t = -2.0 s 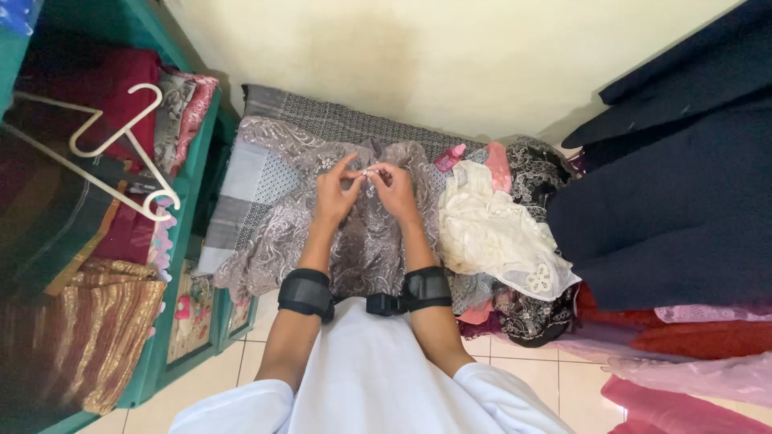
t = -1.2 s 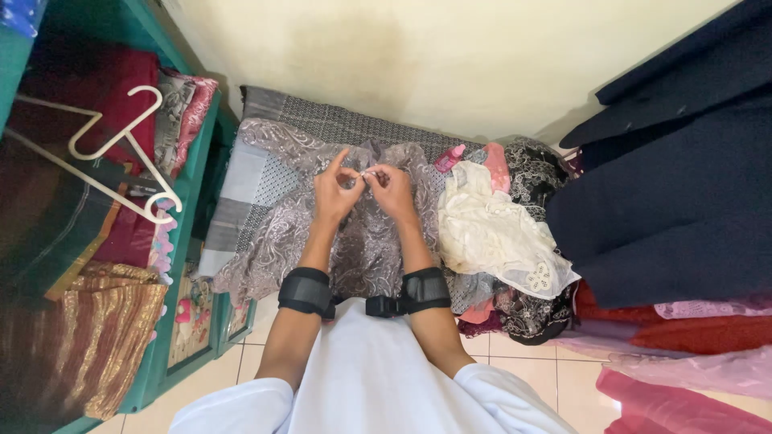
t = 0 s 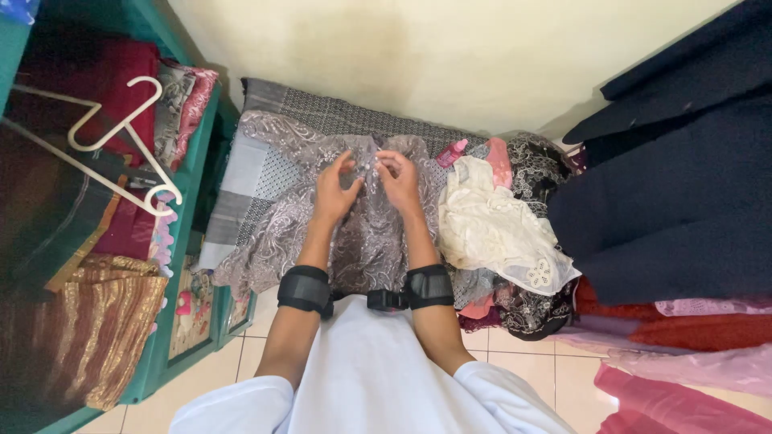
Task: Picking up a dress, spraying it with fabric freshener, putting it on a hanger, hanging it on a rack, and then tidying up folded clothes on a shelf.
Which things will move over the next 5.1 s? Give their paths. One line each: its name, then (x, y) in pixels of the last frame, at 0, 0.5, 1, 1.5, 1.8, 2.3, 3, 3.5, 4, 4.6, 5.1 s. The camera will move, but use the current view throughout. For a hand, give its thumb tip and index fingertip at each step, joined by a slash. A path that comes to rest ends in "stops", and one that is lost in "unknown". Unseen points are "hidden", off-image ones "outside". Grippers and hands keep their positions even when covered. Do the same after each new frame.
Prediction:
left hand: (361, 180)/(350, 150) (345, 169)/(354, 166) (350, 181)/(351, 161) (358, 181)/(362, 176) (361, 188)/(364, 178) (363, 189)/(369, 177) (357, 186)/(365, 176) (358, 186)/(363, 174) (359, 206)/(358, 194) (347, 193)/(353, 187) (358, 208)/(357, 192)
right hand: (376, 165)/(376, 156) (372, 180)/(372, 172) (368, 188)/(372, 180) (372, 180)/(379, 174) (373, 183)/(372, 177) (371, 188)/(374, 181) (371, 190)/(378, 177) (377, 190)/(385, 172) (385, 187)/(385, 178) (361, 212)/(361, 203) (373, 208)/(373, 200)

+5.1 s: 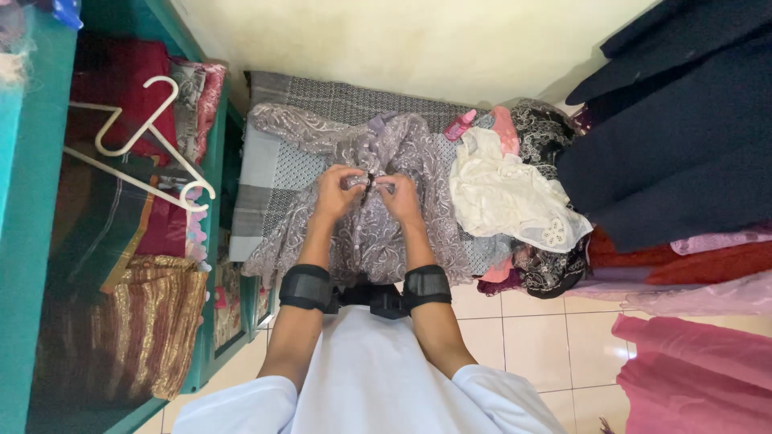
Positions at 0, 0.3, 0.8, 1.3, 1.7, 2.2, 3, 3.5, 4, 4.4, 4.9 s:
grey-lilac lace dress: (368, 210) (373, 211) (372, 215) (373, 215) (373, 216) (374, 216) (374, 213) (369, 203) (372, 194) (376, 193) (374, 219)
left hand: (364, 189)/(361, 173) (366, 191)/(364, 183) (369, 194)/(367, 188) (371, 196)/(371, 190) (369, 195)/(370, 189) (371, 199)/(372, 182) (362, 189)/(357, 181) (353, 197)/(357, 185) (370, 193)/(364, 188) (370, 190)/(367, 189) (363, 211)/(363, 204)
right hand: (379, 188)/(377, 180) (382, 191)/(384, 181) (376, 192)/(379, 187) (376, 192)/(378, 188) (378, 196)/(380, 189) (382, 194)/(383, 187) (394, 194)/(394, 189) (383, 197)/(379, 188) (376, 192)/(382, 188) (382, 193)/(388, 186) (381, 215)/(386, 208)

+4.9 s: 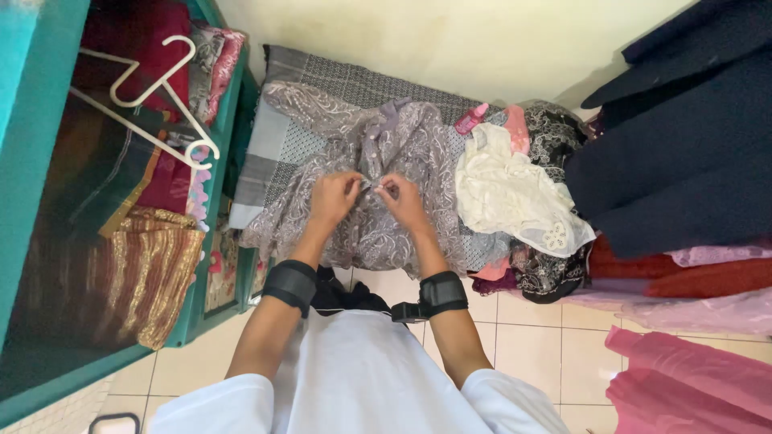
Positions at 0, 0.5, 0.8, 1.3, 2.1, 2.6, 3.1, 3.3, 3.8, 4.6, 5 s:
grey-lilac lace dress: (368, 193) (373, 204) (373, 196) (378, 192) (379, 211) stops
left hand: (357, 183)/(359, 177) (364, 217)/(357, 197) (353, 209)/(352, 176) (375, 192)/(373, 184) (376, 209)/(366, 206) (362, 214)/(360, 209) (367, 210)/(365, 199) (371, 213)/(371, 200) (373, 217)/(373, 203) (370, 224)/(383, 189) (370, 214)/(365, 185)
right hand: (375, 190)/(382, 184) (382, 207)/(384, 196) (385, 206)/(391, 200) (398, 198)/(402, 193) (391, 205)/(394, 198) (384, 211)/(387, 204) (376, 219)/(379, 213) (376, 218)/(378, 211) (378, 214)/(379, 208) (381, 212)/(388, 199) (381, 208)/(392, 203)

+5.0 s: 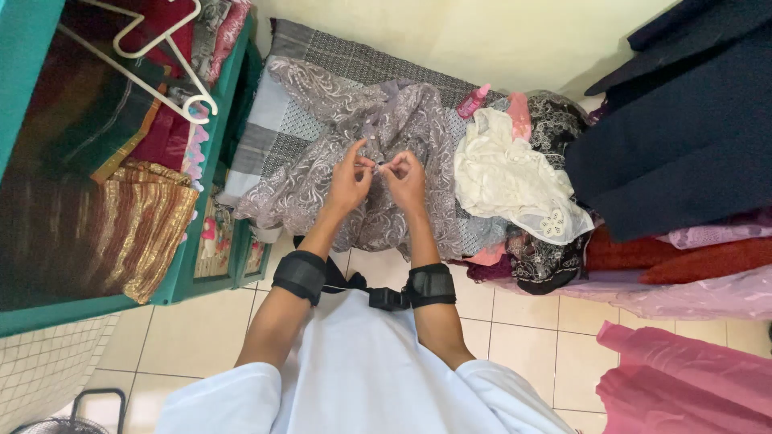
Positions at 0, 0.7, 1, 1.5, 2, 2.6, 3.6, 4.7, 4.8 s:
left hand: (369, 172)/(367, 142) (365, 176)/(369, 143) (363, 163)/(364, 151) (370, 176)/(360, 160) (337, 180)/(349, 156) (348, 174)/(351, 171) (354, 166)/(350, 159) (367, 170)/(372, 153) (367, 171)/(374, 155)
right hand: (381, 169)/(392, 164) (385, 167)/(395, 165) (384, 167)/(395, 165) (373, 156)/(379, 153) (375, 180)/(374, 168) (364, 173)/(367, 161) (364, 167)/(366, 160) (370, 171)/(375, 167) (371, 171)/(380, 166)

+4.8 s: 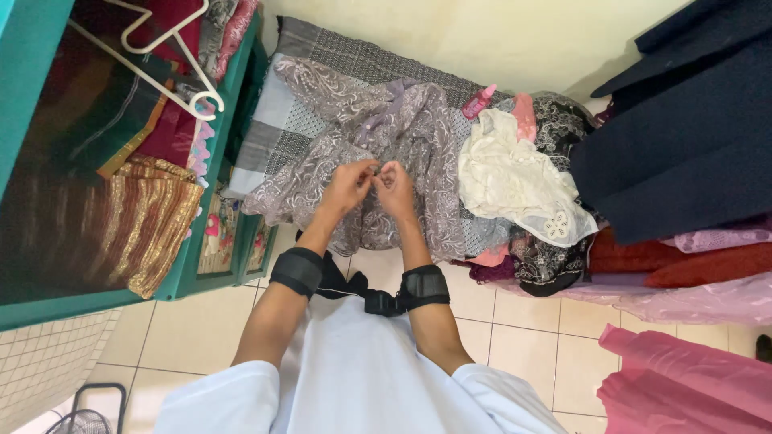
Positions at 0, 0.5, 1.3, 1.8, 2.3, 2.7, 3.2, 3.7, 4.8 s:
grey-lilac lace dress: (374, 170) (374, 171) (369, 173) (369, 173) (370, 174) (366, 168) (367, 172) (397, 170) (426, 150)
left hand: (369, 177)/(376, 161) (367, 181)/(375, 161) (364, 185)/(359, 154) (359, 182)/(356, 154) (367, 186)/(366, 177) (341, 170)/(335, 156) (316, 191)/(286, 163) (371, 112)/(365, 97) (327, 8)/outside
right hand: (373, 177)/(382, 171) (372, 179)/(380, 173) (375, 174)/(385, 171) (375, 171)/(384, 168) (376, 179)/(383, 165) (381, 176)/(382, 159) (384, 202)/(399, 173) (436, 104)/(459, 92) (578, 105)/(575, 105)

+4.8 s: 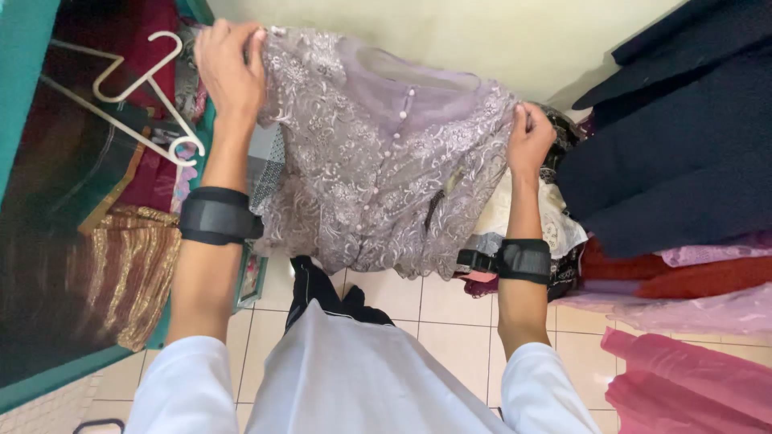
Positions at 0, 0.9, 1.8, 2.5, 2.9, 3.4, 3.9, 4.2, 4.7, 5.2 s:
grey-lilac lace dress: (380, 163) (362, 188) (339, 311) (360, 228) (365, 180) (365, 165) (362, 151) (362, 163) (357, 180) (372, 191)
pink spray bottle: (446, 115) (446, 115) (446, 115) (446, 115) (446, 115) (454, 107) (452, 129) (455, 125) (459, 126) (467, 137)
left hand: (257, 41)/(251, 33) (254, 83)/(248, 78) (176, 292)/(175, 281) (220, 115)/(203, 108) (296, 55)/(279, 31) (322, 154)/(303, 128) (310, 148)/(294, 125) (301, 118)/(276, 112) (291, 134)/(249, 114) (351, 184)/(328, 152)
right hand: (519, 107)/(517, 108) (493, 143)/(489, 142) (493, 299)/(511, 307) (528, 167)/(533, 168) (477, 95)/(476, 97) (439, 110)/(448, 104) (441, 124)/(447, 122) (443, 115)/(452, 118) (447, 121)/(462, 113) (435, 182)/(450, 183)

